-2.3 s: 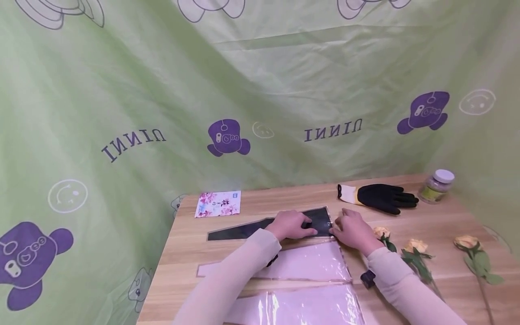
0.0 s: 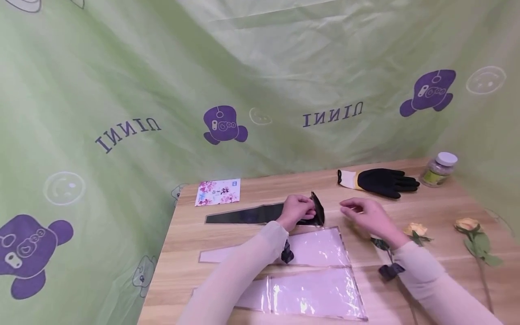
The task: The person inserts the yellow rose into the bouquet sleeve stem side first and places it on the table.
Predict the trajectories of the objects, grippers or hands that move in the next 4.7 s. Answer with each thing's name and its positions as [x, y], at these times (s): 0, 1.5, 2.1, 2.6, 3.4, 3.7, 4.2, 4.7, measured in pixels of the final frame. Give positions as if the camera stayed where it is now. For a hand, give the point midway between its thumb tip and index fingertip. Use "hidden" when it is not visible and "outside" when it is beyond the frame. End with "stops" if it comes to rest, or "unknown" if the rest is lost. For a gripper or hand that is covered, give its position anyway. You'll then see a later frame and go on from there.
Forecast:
yellow rose with stem: [380, 244] [369, 180] [364, 186] [354, 191] [340, 196] [335, 200] [330, 200] [330, 199]
left hand: [315, 205] [316, 207] [322, 206] [320, 206] [320, 201] [323, 200] stops
right hand: [343, 208] [378, 178] [369, 185] [358, 190] [346, 196] [340, 198] stops

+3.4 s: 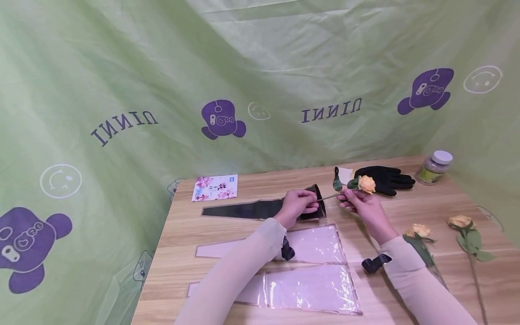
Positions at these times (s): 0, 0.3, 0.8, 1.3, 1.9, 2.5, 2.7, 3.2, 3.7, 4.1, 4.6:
yellow rose with stem: [339, 192] [333, 195] [327, 196] [327, 195] [326, 196] [324, 197] [320, 199] [316, 202] [304, 204] [297, 204] [281, 203]
right hand: [344, 193] [338, 195] [336, 195] [335, 193] [334, 194] [330, 197] [326, 201] [334, 195] [328, 199] [327, 199] [325, 207]

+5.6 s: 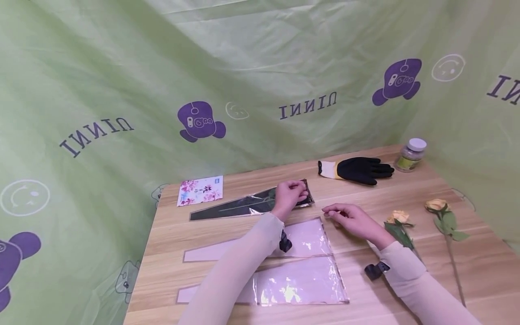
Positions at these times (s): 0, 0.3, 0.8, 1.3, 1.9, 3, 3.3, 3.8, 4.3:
pink bouquet sleeve: [272, 243] [272, 243] [272, 243] [272, 243] [245, 240] [243, 234] stops
left hand: [306, 185] [295, 190] [287, 203] [282, 201] [271, 255] [271, 248] [273, 241] [296, 216] [300, 218]
right hand: [328, 212] [317, 191] [308, 185] [313, 184] [309, 243] [314, 226] [315, 224] [309, 224] [306, 227]

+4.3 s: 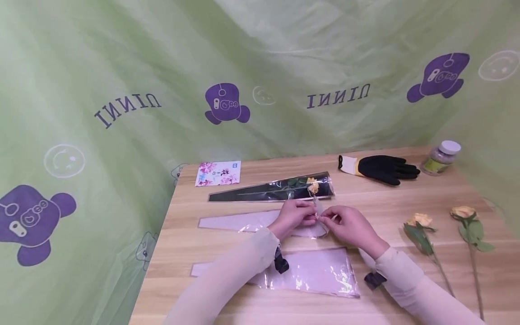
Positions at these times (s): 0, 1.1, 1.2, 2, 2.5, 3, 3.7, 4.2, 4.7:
yellow rose with stem: [428, 245] [428, 245] [429, 246] [402, 202] [384, 184] [387, 187] [373, 193] [361, 196] [347, 201]
right hand: [324, 221] [440, 241] [437, 242] [412, 199] [399, 185] [400, 183] [382, 192] [374, 196] [358, 202]

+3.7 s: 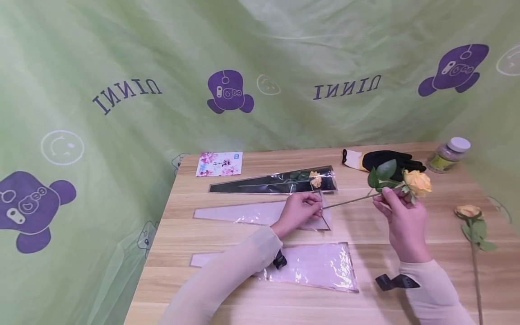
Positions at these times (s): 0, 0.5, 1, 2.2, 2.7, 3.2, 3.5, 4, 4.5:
yellow rose with stem: [381, 190] [368, 193] [353, 198] [326, 206] [324, 204] [319, 205] [311, 206] [305, 205] [285, 205]
right hand: [389, 190] [380, 193] [364, 199] [335, 211] [354, 204] [347, 213] [340, 208] [338, 205] [332, 207]

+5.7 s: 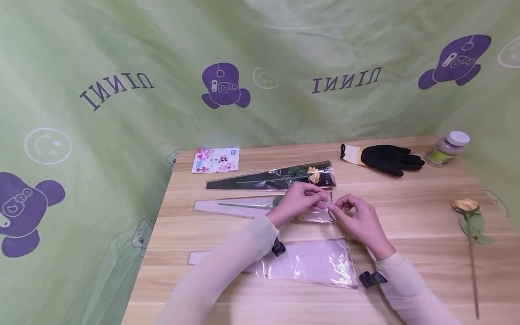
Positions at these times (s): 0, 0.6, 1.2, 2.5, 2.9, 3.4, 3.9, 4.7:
pink bouquet sleeve: [282, 262] [282, 262] [282, 262] [278, 244] [279, 243] [279, 243] [277, 241] [264, 240]
left hand: [328, 197] [315, 203] [313, 202] [285, 263] [286, 261] [285, 261] [286, 259] [318, 237]
right hand: [333, 208] [328, 209] [335, 207] [328, 258] [346, 244] [348, 248] [341, 245] [324, 250]

